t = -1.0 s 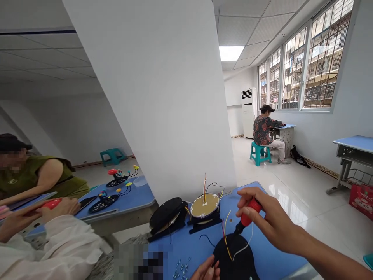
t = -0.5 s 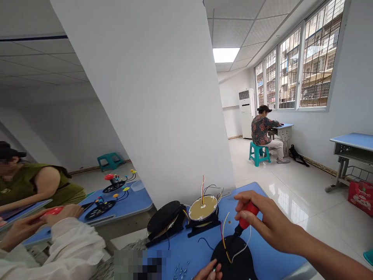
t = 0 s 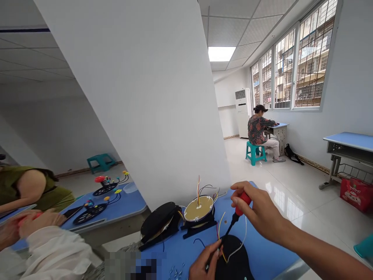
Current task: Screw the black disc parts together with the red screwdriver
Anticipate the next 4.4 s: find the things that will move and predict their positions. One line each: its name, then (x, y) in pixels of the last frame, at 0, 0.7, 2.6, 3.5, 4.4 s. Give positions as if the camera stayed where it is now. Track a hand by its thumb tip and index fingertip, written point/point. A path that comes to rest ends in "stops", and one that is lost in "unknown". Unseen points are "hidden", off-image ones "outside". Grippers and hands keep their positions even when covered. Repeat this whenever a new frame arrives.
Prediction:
red-handled screwdriver: (238, 212) (214, 214) (207, 215) (209, 214) (211, 213)
left hand: (220, 249)/(222, 242) (219, 238)/(221, 226) (231, 270)/(220, 240) (237, 262)/(222, 236) (234, 266)/(221, 236)
right hand: (234, 197)/(229, 193) (203, 202)/(200, 198) (198, 210)/(194, 204) (203, 205)/(200, 203) (203, 205)/(204, 201)

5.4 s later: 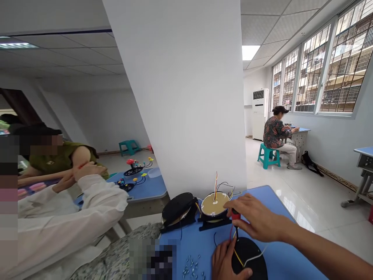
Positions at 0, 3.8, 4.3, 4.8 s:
red-handled screwdriver: (235, 219) (280, 225) (285, 224) (278, 214)
right hand: (233, 221)/(225, 212) (283, 217)/(277, 202) (287, 215)/(282, 202) (274, 206)/(272, 197)

